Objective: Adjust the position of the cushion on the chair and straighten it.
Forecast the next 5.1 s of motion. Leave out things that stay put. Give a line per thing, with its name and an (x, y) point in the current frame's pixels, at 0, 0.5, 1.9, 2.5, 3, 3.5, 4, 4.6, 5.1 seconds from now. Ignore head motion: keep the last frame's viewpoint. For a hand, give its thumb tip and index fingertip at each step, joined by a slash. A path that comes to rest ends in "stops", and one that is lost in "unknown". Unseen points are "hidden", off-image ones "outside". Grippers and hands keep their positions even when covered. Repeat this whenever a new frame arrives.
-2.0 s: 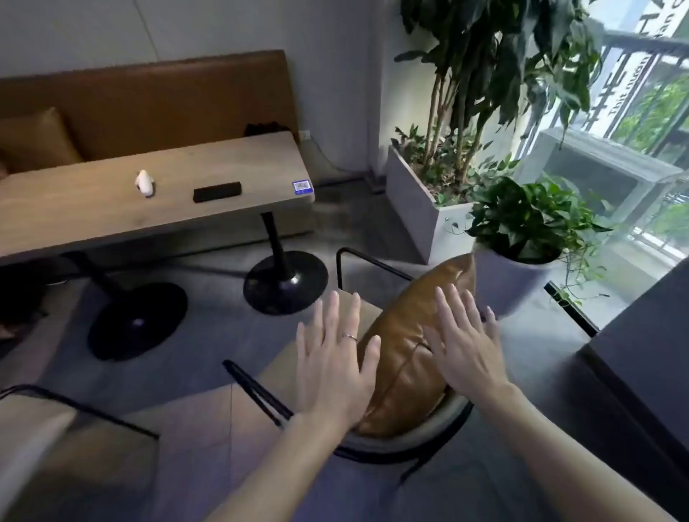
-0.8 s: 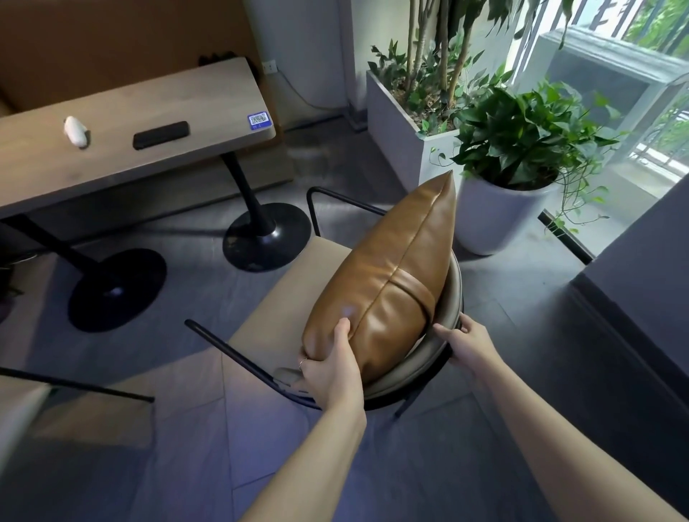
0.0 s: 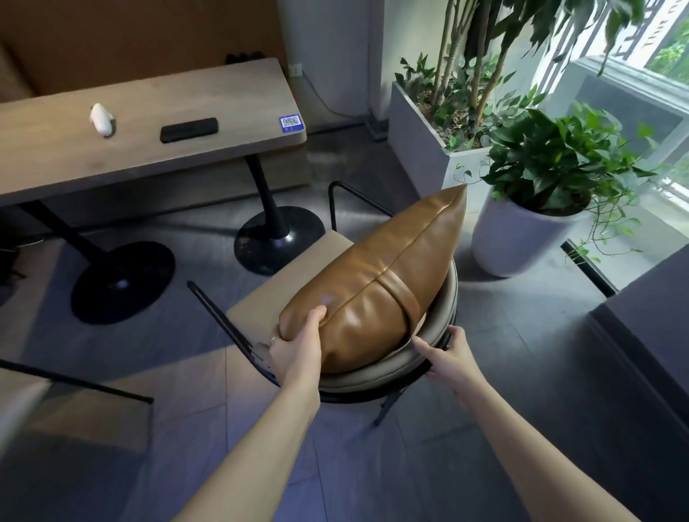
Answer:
brown leather cushion: (371, 285) (308, 260) (226, 215) (218, 209) (213, 213) (218, 211) (212, 210) (200, 200) (204, 212)
beige chair with black metal frame: (328, 317) (287, 294) (204, 232) (217, 237) (234, 236) (239, 239) (238, 247) (234, 255) (238, 262)
left hand: (321, 304)/(290, 320) (248, 258)/(231, 275) (160, 205)/(142, 212) (173, 217)/(164, 192) (287, 239)/(264, 173) (283, 243)/(270, 183) (264, 241)/(265, 185) (261, 238)/(237, 171) (264, 269)/(247, 195)
right hand: (411, 336)/(434, 328) (336, 312)/(374, 307) (232, 263)/(270, 273) (231, 262)/(283, 269) (310, 234)/(345, 231) (294, 235)/(322, 223) (291, 237)/(306, 238) (273, 240)/(298, 238) (273, 238)/(299, 231)

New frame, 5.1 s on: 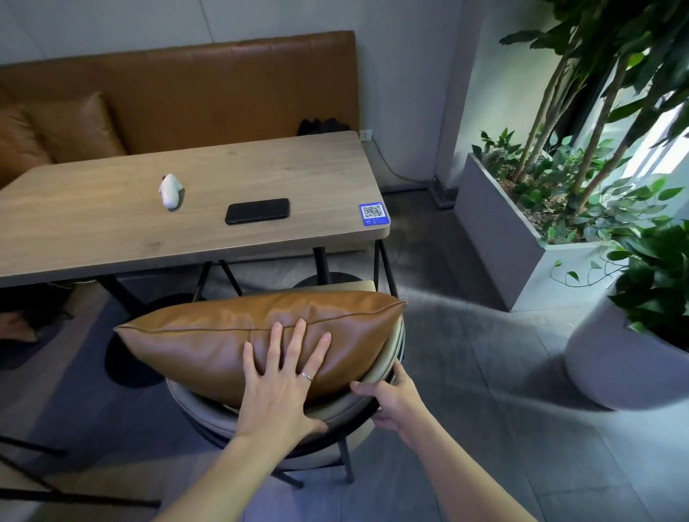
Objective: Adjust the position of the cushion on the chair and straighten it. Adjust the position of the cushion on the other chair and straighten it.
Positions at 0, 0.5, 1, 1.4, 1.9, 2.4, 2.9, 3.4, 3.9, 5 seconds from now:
brown leather cushion: (262, 342) (257, 340) (257, 338) (255, 336) (276, 335) (231, 331) stops
beige chair with black metal frame: (289, 382) (287, 386) (286, 387) (285, 384) (297, 393) (309, 355) stops
beige chair with black metal frame: (21, 490) (21, 490) (21, 490) (21, 490) (21, 490) (21, 490) (21, 490) (21, 490) (21, 490) outside
left hand: (329, 438)/(321, 330) (334, 420)/(325, 328) (335, 420)/(327, 326) (338, 416)/(327, 326) (313, 356)/(307, 326) outside unknown
right hand: (346, 387)/(373, 360) (350, 385)/(386, 356) (353, 381)/(391, 350) (352, 379)/(398, 351) (370, 358)/(386, 359) (148, 327)/(207, 280) unknown

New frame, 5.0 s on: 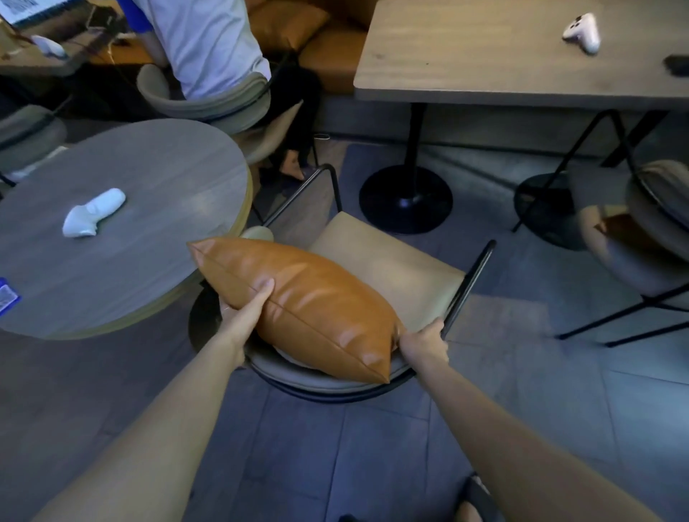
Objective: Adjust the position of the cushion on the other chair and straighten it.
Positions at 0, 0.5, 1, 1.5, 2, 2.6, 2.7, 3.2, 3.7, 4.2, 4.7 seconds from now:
brown leather cushion: (301, 307) (331, 276) (384, 233) (405, 193) (419, 186) (430, 183) (430, 183) (431, 181) (437, 181) (444, 180) (445, 182)
beige chair with black metal frame: (355, 301) (380, 270) (416, 229) (430, 199) (419, 189) (410, 179) (410, 179) (400, 175) (407, 179) (412, 178) (416, 180)
left hand: (278, 276)/(230, 292) (317, 248)/(263, 264) (384, 207)/(324, 240) (409, 170)/(358, 208) (415, 156)/(375, 202) (370, 144)/(353, 173) (371, 144)/(355, 173) (368, 147)/(356, 170) (371, 149)/(360, 171) (380, 150)/(367, 171) (381, 149)/(370, 171)
right hand: (401, 328)/(433, 325) (430, 300)/(460, 279) (483, 242)/(482, 253) (498, 195)/(493, 195) (491, 199)/(496, 209) (435, 216)/(465, 224) (435, 213)/(474, 224) (394, 222)/(411, 245) (378, 224)/(391, 227) (383, 220)/(399, 226) (384, 223)/(400, 224)

